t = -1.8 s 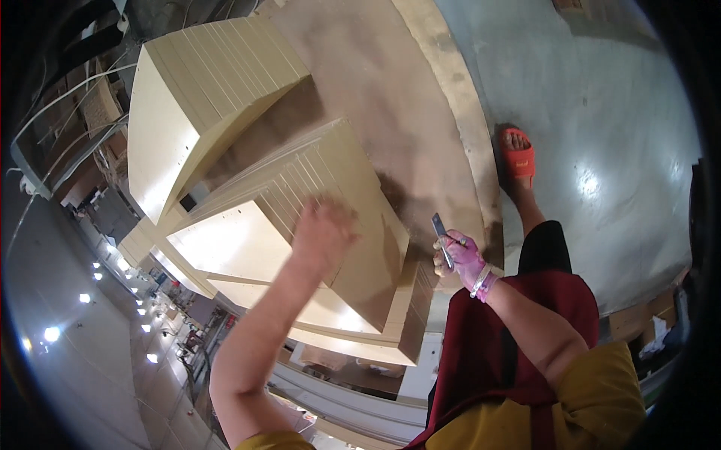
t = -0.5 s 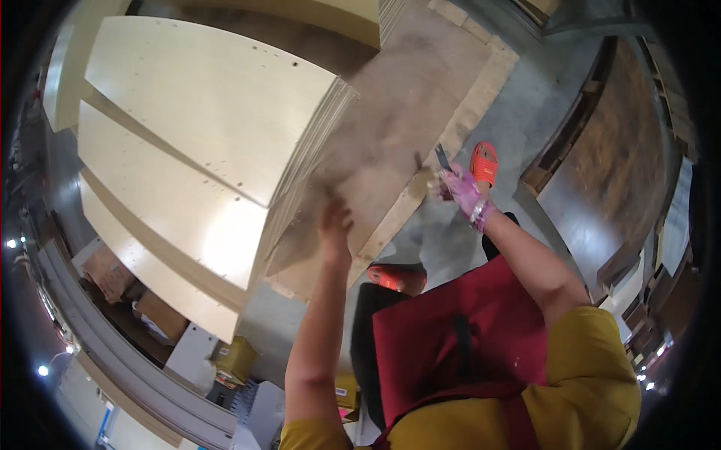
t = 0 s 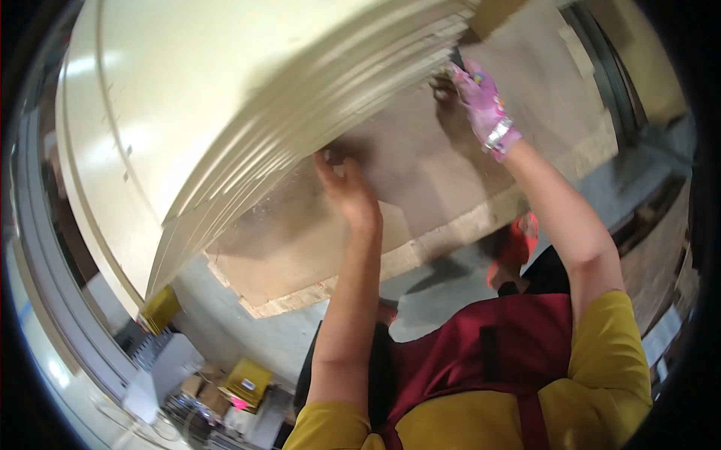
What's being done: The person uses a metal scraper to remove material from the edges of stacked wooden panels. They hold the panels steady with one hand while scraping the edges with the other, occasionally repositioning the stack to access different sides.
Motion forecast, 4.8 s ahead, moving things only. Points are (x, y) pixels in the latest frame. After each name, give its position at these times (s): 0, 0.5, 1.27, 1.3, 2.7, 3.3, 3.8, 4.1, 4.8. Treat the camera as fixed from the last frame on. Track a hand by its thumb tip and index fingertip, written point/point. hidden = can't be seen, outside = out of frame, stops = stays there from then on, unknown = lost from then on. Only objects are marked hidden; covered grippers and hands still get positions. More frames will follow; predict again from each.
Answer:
metal scraper blade: (456, 58) hidden hidden hidden hidden hidden (464, 34) (492, 62) (384, 171)
stack of cream wooden panels: (270, 67) (308, 45) (353, 15) (347, 19) (319, 45) (303, 39) (263, 55) outside outside
left hand: (345, 161)/(321, 146) (342, 169)/(315, 153) (357, 165)/(331, 143) (353, 166)/(328, 144) (352, 137)/(335, 132) (351, 148)/(341, 147) (257, 209)/(266, 165) (280, 203)/(295, 157) (348, 185)/(364, 190)
right hand: (450, 66)/(441, 63) (438, 63)/(434, 65) (455, 60)/(447, 57) (454, 57)/(447, 56) (456, 57)/(453, 48) (454, 49)/(456, 41) (460, 45)/(461, 36) (488, 75)/(481, 73) (398, 184)/(407, 173)

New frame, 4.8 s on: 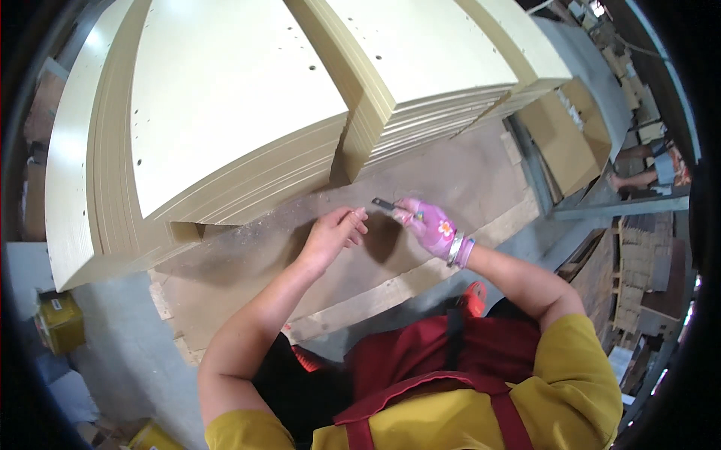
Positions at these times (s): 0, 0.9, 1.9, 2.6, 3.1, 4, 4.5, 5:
metal scraper blade: (386, 206) (399, 212) hidden (410, 233) (408, 230) (314, 207) (305, 210) (304, 215)
stack of cream wooden panels: (237, 112) (237, 112) (237, 112) (237, 112) (237, 112) (228, 119) (237, 129) (229, 130)
left hand: (360, 209)/(364, 222) (372, 177)/(339, 155) (416, 202)/(394, 186) (365, 180)/(356, 176) (361, 153)/(357, 158) (240, 236)/(238, 231) (248, 231)/(241, 216) (243, 253)/(236, 240)
right hand: (400, 213)/(400, 212) (415, 212)/(417, 212) (428, 231)/(425, 228) (424, 229)/(424, 230) (422, 228)/(421, 229) (331, 210)/(332, 210) (324, 210)/(326, 209) (321, 216)/(321, 214)

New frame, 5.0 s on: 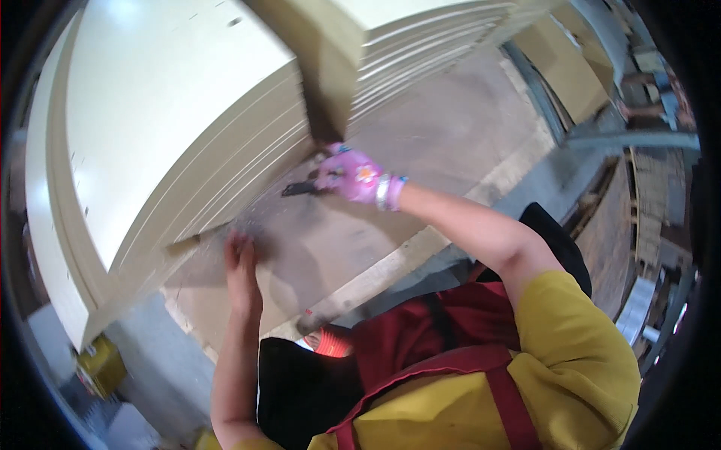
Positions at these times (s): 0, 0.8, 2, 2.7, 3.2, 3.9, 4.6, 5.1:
metal scraper blade: (302, 188) (279, 196) (345, 148) (382, 157) (386, 87) (349, 95) (344, 150) (351, 154)
stack of cream wooden panels: (180, 124) (161, 130) (126, 129) (166, 153) stops
left hand: (246, 244)/(237, 231) (232, 220)/(221, 213) (320, 143)/(326, 146) (378, 147)/(387, 157) (359, 73)/(388, 90) (335, 93)/(352, 91) (335, 148)/(341, 154) (348, 152)/(356, 155)
right hand: (321, 184)/(321, 182) (295, 191)/(300, 188) (360, 147)/(363, 157) (470, 157)/(471, 134) outside outside outside outside

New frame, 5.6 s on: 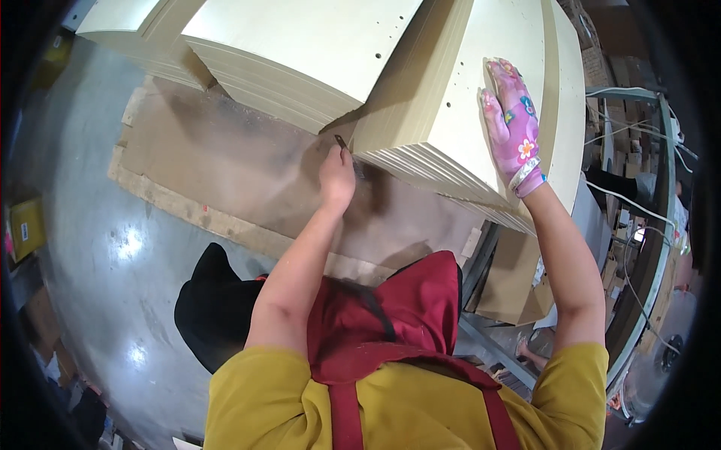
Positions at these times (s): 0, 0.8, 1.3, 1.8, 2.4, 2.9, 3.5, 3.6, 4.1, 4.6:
metal scraper blade: (344, 147) (378, 170) (366, 167) (398, 172) (389, 166) (401, 170) (395, 167) (344, 165) stops
left hand: (343, 151)/(344, 157) (374, 166)/(374, 173) (362, 161)/(365, 168) (393, 163)/(391, 177) (390, 155)/(391, 169) (404, 153)/(403, 172) (394, 151)/(392, 175) (338, 157)/(341, 172) (344, 155)/(342, 161) (344, 158)/(346, 166)

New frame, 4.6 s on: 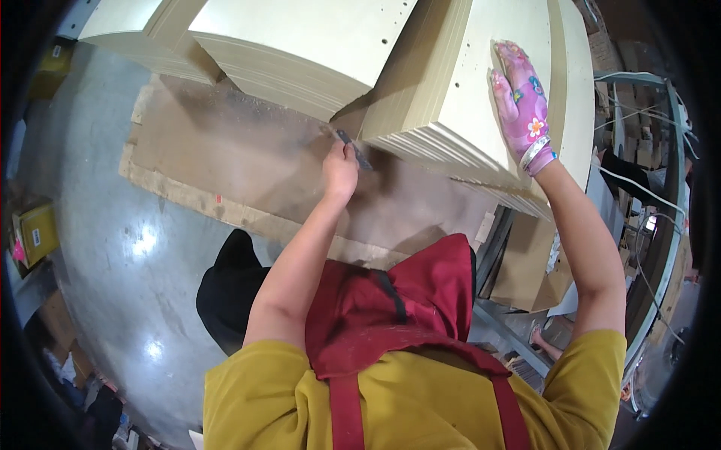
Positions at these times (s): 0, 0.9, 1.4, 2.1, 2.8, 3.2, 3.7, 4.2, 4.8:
metal scraper blade: (355, 151) (370, 147) (409, 139) (414, 135) (405, 137) (371, 153) (382, 154) (351, 156) (374, 145)
left hand: (350, 145)/(352, 153) (367, 140)/(366, 150) (402, 137)/(404, 151) (411, 129)/(414, 145) (402, 131)/(399, 146) (367, 143)/(368, 151) (376, 143)/(375, 149) (346, 147)/(349, 154) (366, 139)/(371, 146)

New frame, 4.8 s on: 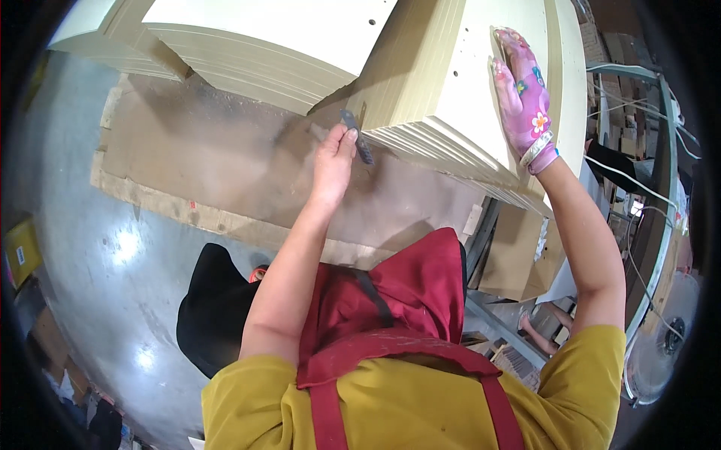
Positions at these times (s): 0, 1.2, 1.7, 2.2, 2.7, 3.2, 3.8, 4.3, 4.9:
metal scraper blade: (357, 137) (376, 130) (394, 145) (433, 136) (383, 133) (415, 127) (391, 139) (413, 124) (349, 168)
left hand: (348, 130)/(354, 138) (371, 125)/(372, 138) (392, 143)/(377, 142) (423, 137)/(423, 132) (380, 127)/(377, 140) (409, 113)/(409, 136) (390, 128)/(390, 151) (413, 112)/(411, 137) (350, 159)/(345, 176)

